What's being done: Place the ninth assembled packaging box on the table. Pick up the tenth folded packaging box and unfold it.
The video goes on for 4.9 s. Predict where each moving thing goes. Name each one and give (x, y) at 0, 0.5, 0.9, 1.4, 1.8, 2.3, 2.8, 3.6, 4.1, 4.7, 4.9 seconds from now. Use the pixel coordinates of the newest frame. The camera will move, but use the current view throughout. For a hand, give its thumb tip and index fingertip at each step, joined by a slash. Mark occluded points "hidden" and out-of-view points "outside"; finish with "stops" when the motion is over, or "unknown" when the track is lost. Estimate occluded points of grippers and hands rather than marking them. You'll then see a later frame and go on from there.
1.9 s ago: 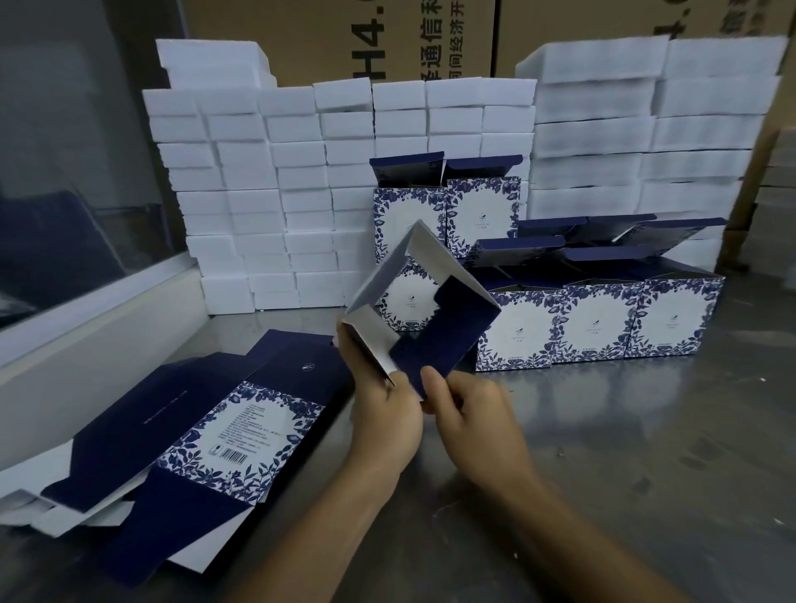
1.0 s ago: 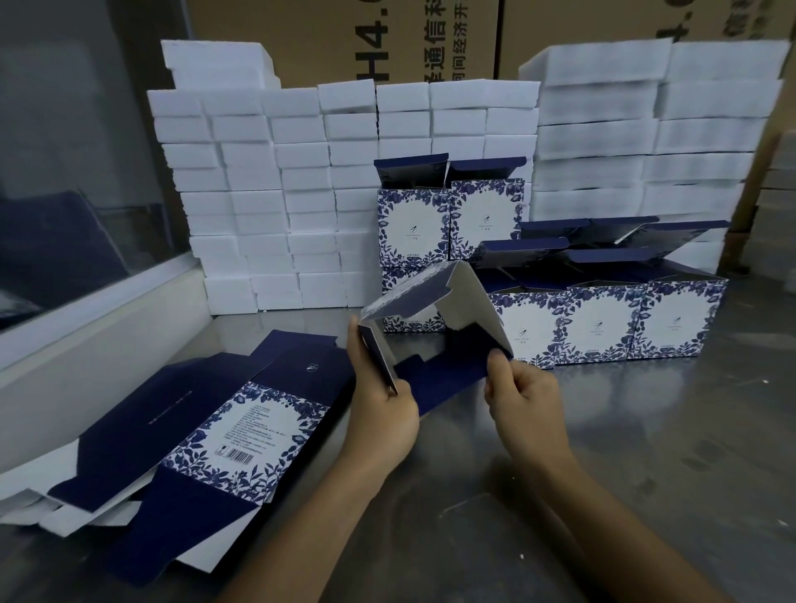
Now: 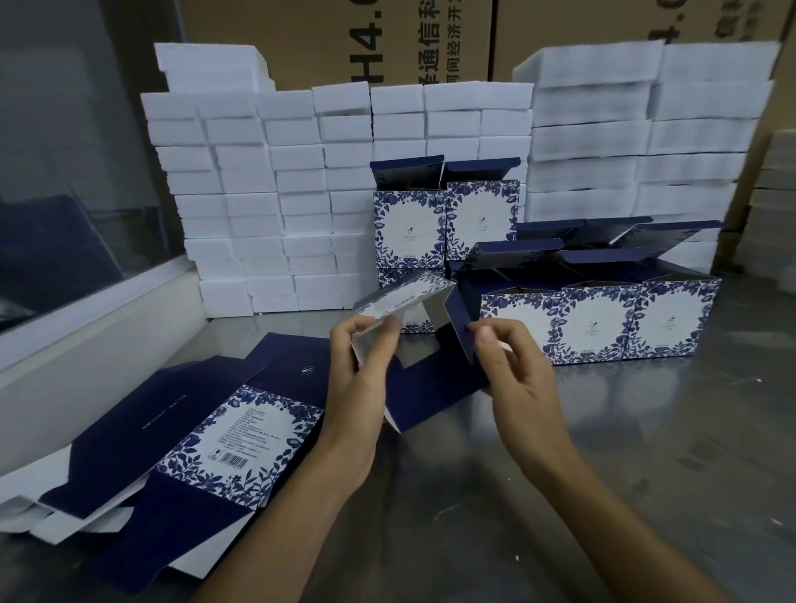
navy and white floral packaging box: (420, 351) (428, 367) (416, 363) (405, 356) (397, 351) (409, 359) (432, 372) (443, 369) (452, 362) (452, 358) (447, 354)
left hand: (404, 313)/(383, 315) (402, 315)/(407, 321) (361, 303)/(374, 339) (331, 298)/(362, 321) (312, 294)/(345, 320) (373, 292)/(374, 330) (415, 339)/(384, 313) (406, 345)/(382, 382) (427, 366)/(388, 403) (422, 378)/(397, 391) (415, 372)/(397, 391)
right hand: (487, 333)/(465, 328) (475, 337)/(483, 350) (460, 342)/(467, 334) (459, 347)/(462, 321) (445, 350)/(454, 310) (435, 350)/(465, 287) (484, 310)/(473, 356) (506, 303)/(484, 346) (528, 302)/(505, 331) (533, 308)/(507, 325) (531, 307)/(501, 320)

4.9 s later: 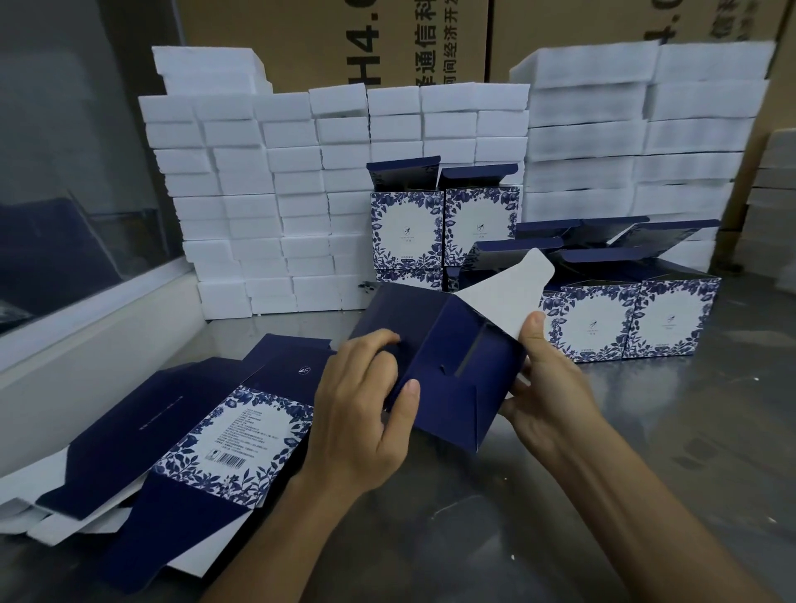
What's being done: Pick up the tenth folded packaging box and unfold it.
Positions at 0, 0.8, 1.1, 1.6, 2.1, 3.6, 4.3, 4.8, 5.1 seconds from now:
navy and white floral packaging box: (443, 354) (421, 370) (418, 363) (418, 367) (423, 368) (410, 349) (403, 323) (407, 325) (411, 331)
left hand: (411, 372)/(393, 391) (390, 329)/(374, 288) (392, 335)/(398, 313) (382, 335)/(391, 326) (385, 330)/(376, 308) (427, 372)/(432, 327) (408, 336)/(341, 321) (433, 393)/(336, 297) (415, 396)/(345, 300)
right hand: (527, 307)/(497, 320) (445, 335)/(446, 308) (420, 337)/(423, 316) (440, 332)/(438, 326) (461, 327)/(473, 310) (450, 335)/(477, 339) (469, 347)/(455, 348) (450, 343)/(436, 389) (440, 362)/(456, 407)

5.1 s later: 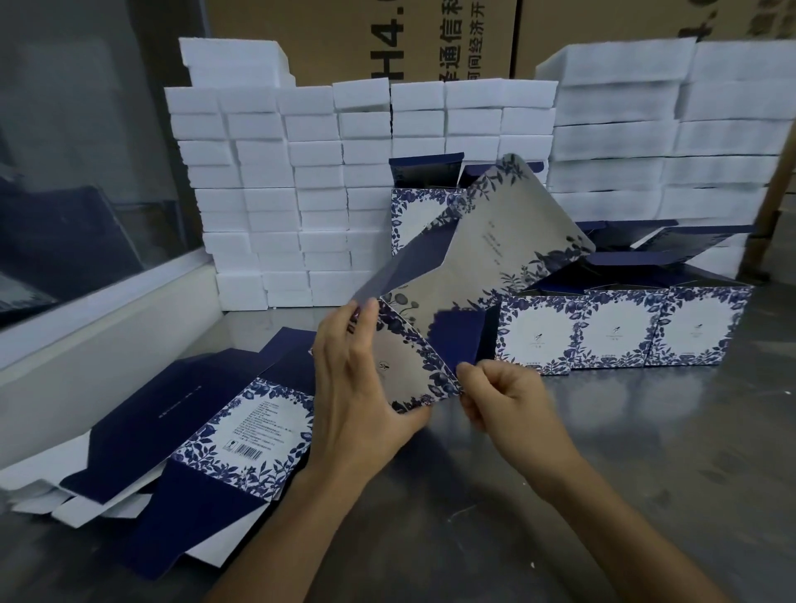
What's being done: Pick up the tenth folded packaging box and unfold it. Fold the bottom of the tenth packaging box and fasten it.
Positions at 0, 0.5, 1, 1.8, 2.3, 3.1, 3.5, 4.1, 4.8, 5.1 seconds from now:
navy and white floral packaging box: (433, 329) (446, 333) (454, 342) (436, 326) (440, 349) (437, 351) (436, 355) (436, 362) (438, 394) (438, 383)
left hand: (433, 396)/(367, 296) (457, 400)/(378, 295) (453, 416)/(387, 303) (456, 385)/(375, 301) (406, 330)/(388, 351) (381, 338)/(371, 391) (373, 333)/(380, 369) (354, 337)/(350, 380) (320, 328)/(337, 361) (364, 313)/(402, 332)
right hand: (460, 362)/(478, 409) (484, 354)/(510, 394) (505, 359)/(532, 399) (485, 324)/(475, 321) (508, 339)/(472, 325) (517, 336)/(484, 322) (519, 335)/(479, 327) (515, 336)/(474, 336) (522, 324)/(474, 346) (498, 340)/(484, 363)

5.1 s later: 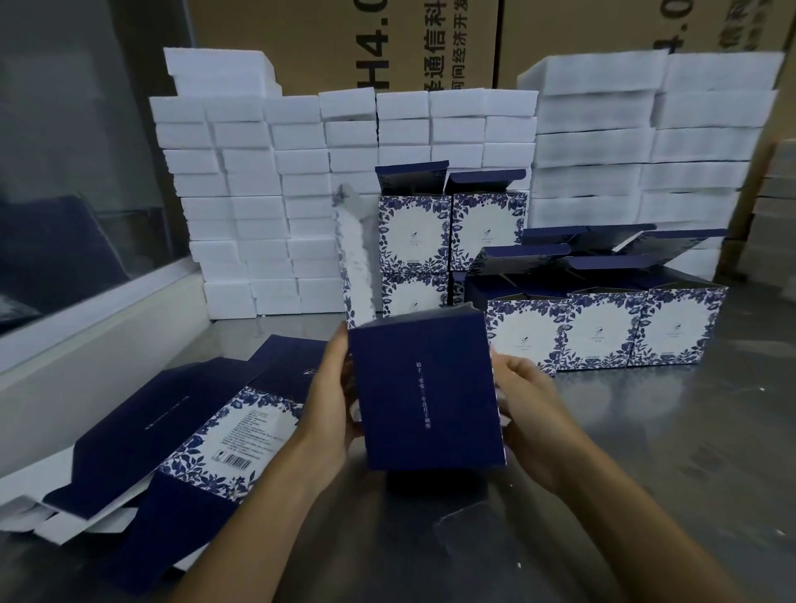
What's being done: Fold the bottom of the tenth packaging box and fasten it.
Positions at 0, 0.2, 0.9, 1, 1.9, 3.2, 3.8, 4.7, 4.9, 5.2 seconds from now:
navy and white floral packaging box: (425, 388) (423, 385) (424, 360) (427, 347) (407, 322) (427, 323) (431, 330) (439, 344) (429, 342) (396, 350)
left hand: (351, 321)/(389, 338) (353, 325)/(388, 338) (378, 339)/(405, 338) (380, 335)/(411, 337) (420, 353)/(379, 396) (433, 376)/(387, 396) (430, 382)/(386, 397) (370, 345)/(379, 335) (368, 323)/(382, 331) (369, 325)/(348, 332)
right hand: (483, 345)/(470, 367) (485, 337)/(459, 358) (482, 335)/(485, 329) (495, 342)/(501, 333) (428, 358)/(416, 409) (485, 343)/(474, 408) (512, 350)/(513, 404) (469, 359)/(501, 333) (450, 375)/(478, 359) (421, 397)/(439, 376)

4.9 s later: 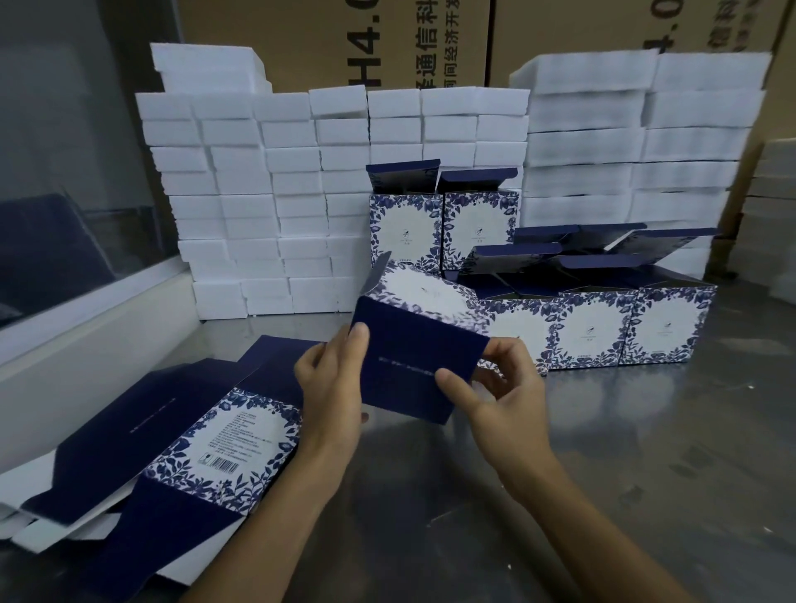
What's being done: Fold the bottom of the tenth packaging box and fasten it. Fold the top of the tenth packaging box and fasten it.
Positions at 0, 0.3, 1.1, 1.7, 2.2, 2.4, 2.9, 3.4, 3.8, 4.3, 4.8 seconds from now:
navy and white floral packaging box: (419, 342) (385, 350) (395, 401) (419, 390) (418, 392) (419, 391) (419, 387) (414, 374) (438, 269) (490, 139) (520, 199)
left hand: (357, 323)/(372, 331) (357, 325)/(338, 332) (408, 380)/(405, 321) (400, 358)/(409, 325) (391, 353)/(403, 341) (384, 355)/(398, 345) (378, 358)/(393, 348) (378, 364)/(385, 334) (387, 242)/(396, 210) (450, 64)/(457, 51) (493, 144)/(494, 132)
right hand: (441, 375)/(468, 359) (411, 398)/(430, 377) (460, 337)/(444, 305) (420, 352)/(421, 331) (423, 351)/(421, 342) (438, 352)/(436, 346) (449, 349)/(451, 345) (464, 348)/(466, 327) (495, 225)/(499, 193) (560, 62)/(556, 50) (579, 129)/(577, 115)

